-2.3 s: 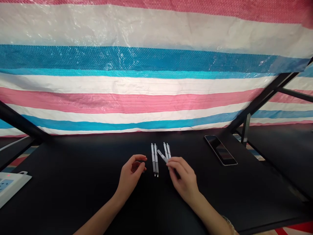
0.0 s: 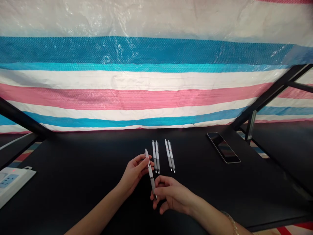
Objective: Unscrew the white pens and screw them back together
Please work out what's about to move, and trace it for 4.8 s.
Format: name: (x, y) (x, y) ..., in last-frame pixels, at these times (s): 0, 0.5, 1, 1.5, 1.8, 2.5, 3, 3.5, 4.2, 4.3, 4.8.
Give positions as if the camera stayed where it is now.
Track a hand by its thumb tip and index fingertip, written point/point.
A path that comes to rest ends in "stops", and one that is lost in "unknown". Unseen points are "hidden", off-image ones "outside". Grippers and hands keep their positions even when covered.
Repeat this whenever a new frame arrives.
left hand: (150, 158)/(151, 158) (149, 157)/(150, 157) (149, 157)/(150, 157) (144, 153)/(145, 153) (139, 150)/(140, 149) (147, 156)/(148, 157) (148, 157)/(148, 157) (147, 157)/(147, 155) stops
right hand: (155, 189)/(154, 188) (155, 190)/(155, 188) (155, 192)/(155, 189) (155, 200)/(159, 193) (154, 201)/(159, 194) (155, 196)/(159, 189) (156, 183)/(160, 187) (156, 181)/(159, 186) (156, 180)/(157, 185) (158, 174)/(153, 186) (156, 181)/(156, 183)

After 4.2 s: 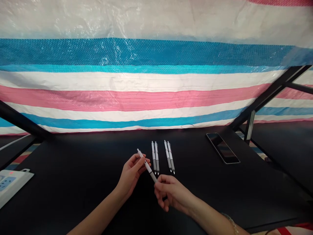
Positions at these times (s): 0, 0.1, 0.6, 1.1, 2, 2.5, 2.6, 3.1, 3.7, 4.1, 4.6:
white pen with grey grip: (149, 170) (149, 169) (150, 169) (151, 169) (148, 170) (149, 172) (149, 172) (148, 172) (149, 172) (147, 162) (152, 159)
left hand: (145, 157)/(145, 156) (145, 157)/(145, 156) (145, 157)/(145, 157) (145, 158)/(146, 157) (144, 157)/(144, 150) (146, 158)/(143, 151) (146, 159)/(143, 152) (145, 158)/(141, 151) (146, 158)/(143, 151) (147, 149)/(143, 142) (153, 153)/(150, 146)
right hand: (155, 182)/(157, 187) (157, 176)/(153, 188) (155, 183)/(155, 185) (158, 178)/(157, 190) (157, 180)/(152, 189) (158, 182)/(155, 187) (158, 182)/(156, 187) (158, 181)/(155, 186) (158, 182)/(155, 186) (159, 185)/(155, 188) (160, 182)/(157, 183)

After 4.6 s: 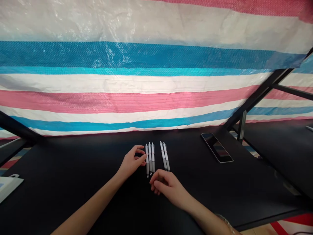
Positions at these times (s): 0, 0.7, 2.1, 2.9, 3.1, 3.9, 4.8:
white pen with grey grip: (163, 157) (160, 162) (152, 190) (152, 186) stops
left hand: (148, 154)/(145, 148) (142, 180)/(142, 175) (143, 187)/(143, 192) (139, 185)/(143, 185) (140, 186)/(143, 185) (138, 185)/(142, 182) (138, 184)/(141, 182)
right hand: (155, 183)/(151, 185) (158, 183)/(159, 186) (169, 188)/(167, 190) (169, 186)/(167, 191) (171, 183)/(172, 198) (169, 184)/(169, 193) (168, 184)/(168, 192)

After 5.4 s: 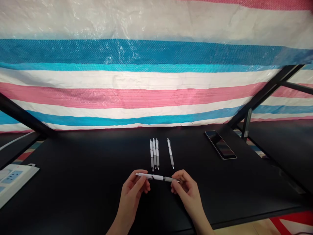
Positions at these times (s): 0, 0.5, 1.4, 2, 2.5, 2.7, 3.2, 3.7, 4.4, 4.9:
white pen with grey grip: (158, 178) (158, 177) (158, 172) (157, 178) (157, 179) (155, 176) (155, 179) (156, 177) (149, 168) (150, 169)
left hand: (144, 175)/(148, 173) (145, 175)/(148, 172) (137, 174)/(140, 170) (147, 178)/(149, 175) (146, 176)/(148, 174) (144, 175)/(146, 173) (144, 176)/(146, 174) (147, 176)/(148, 170) (148, 153)/(146, 144) (149, 154)/(147, 146)
right hand: (173, 180)/(173, 180) (172, 178)/(171, 181) (183, 173)/(181, 170) (171, 180)/(169, 178) (173, 179)/(170, 186) (172, 180)/(170, 175) (170, 181)/(172, 195) (172, 179)/(173, 195) (172, 181)/(166, 190) (170, 181)/(166, 191)

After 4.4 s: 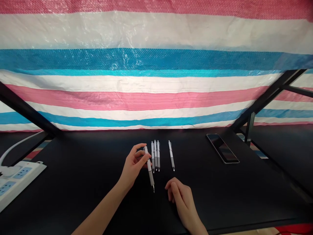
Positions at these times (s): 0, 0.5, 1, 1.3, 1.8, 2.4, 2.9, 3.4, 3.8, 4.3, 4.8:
white pen with grey grip: (150, 168) (150, 170) (148, 162) (150, 156) stops
white pen with grey grip: (172, 155) (172, 155) (172, 155) (172, 155) (172, 155) (168, 165) (163, 180) (160, 183) (158, 185) (156, 185) (154, 181)
left hand: (149, 154)/(147, 146) (150, 156)/(148, 147) (147, 152)/(145, 142) (145, 150)/(141, 139) (150, 164)/(151, 157) (151, 184)/(155, 181) (151, 184)/(148, 168) (152, 188)/(154, 181) (149, 187)/(150, 187) (148, 183)/(148, 184) (145, 179)/(146, 180)
right hand: (172, 183)/(166, 192) (170, 183)/(166, 193) (170, 183)/(166, 193) (169, 183)/(166, 193) (167, 180)/(167, 166) (171, 177)/(173, 181) (177, 177)/(175, 182) (178, 175)/(176, 186) (173, 180)/(171, 184) (172, 184)/(170, 184) (169, 183)/(165, 190)

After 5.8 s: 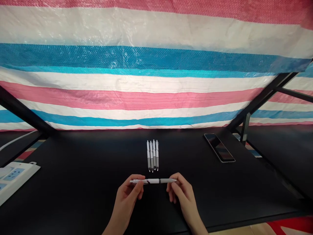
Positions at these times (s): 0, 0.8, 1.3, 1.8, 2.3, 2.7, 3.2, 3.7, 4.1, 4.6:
white pen with grey grip: (154, 181) (154, 180) (156, 178) (153, 182) (152, 180) (151, 180) (151, 184) (151, 184) (149, 180) (148, 170)
left hand: (142, 180)/(145, 179) (138, 179)/(142, 178) (135, 178)/(138, 176) (140, 180)/(142, 178) (139, 179)/(142, 177) (139, 178)/(142, 177) (138, 178)/(142, 178) (139, 180)/(143, 179) (144, 178)/(146, 171) (149, 159)/(146, 144)
right hand: (171, 180)/(169, 190) (172, 180)/(171, 182) (182, 177)/(181, 176) (170, 183)/(169, 180) (167, 186)/(164, 179) (167, 185)/(165, 178) (166, 187)/(163, 196) (165, 187)/(168, 200) (162, 190)/(164, 200) (163, 188)/(160, 195)

